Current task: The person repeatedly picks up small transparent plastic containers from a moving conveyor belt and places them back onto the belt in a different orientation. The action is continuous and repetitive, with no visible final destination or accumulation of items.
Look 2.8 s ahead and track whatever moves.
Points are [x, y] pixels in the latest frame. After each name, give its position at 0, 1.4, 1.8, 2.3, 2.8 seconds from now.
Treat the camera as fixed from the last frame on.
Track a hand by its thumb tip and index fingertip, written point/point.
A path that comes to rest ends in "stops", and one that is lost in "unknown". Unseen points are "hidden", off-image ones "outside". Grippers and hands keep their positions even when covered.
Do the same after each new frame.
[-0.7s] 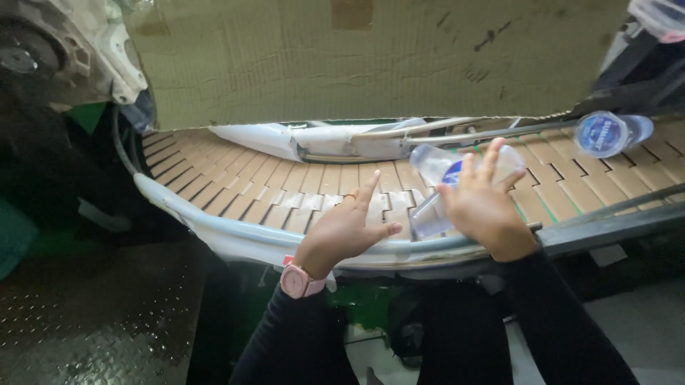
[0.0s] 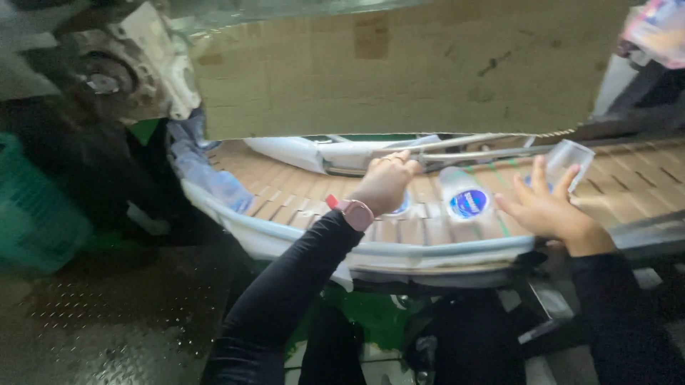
clear plastic cup with blue lid: hidden [565, 190] [596, 187] hidden hidden
left hand: [403, 189]/[418, 171] [406, 240]/[421, 187] [400, 232]/[406, 184] [417, 223]/[424, 197] [359, 202]/[364, 176]
right hand: [513, 209]/[498, 197] [568, 184]/[562, 157] [635, 142]/outside [645, 154]/[629, 148] [521, 181]/[524, 157]

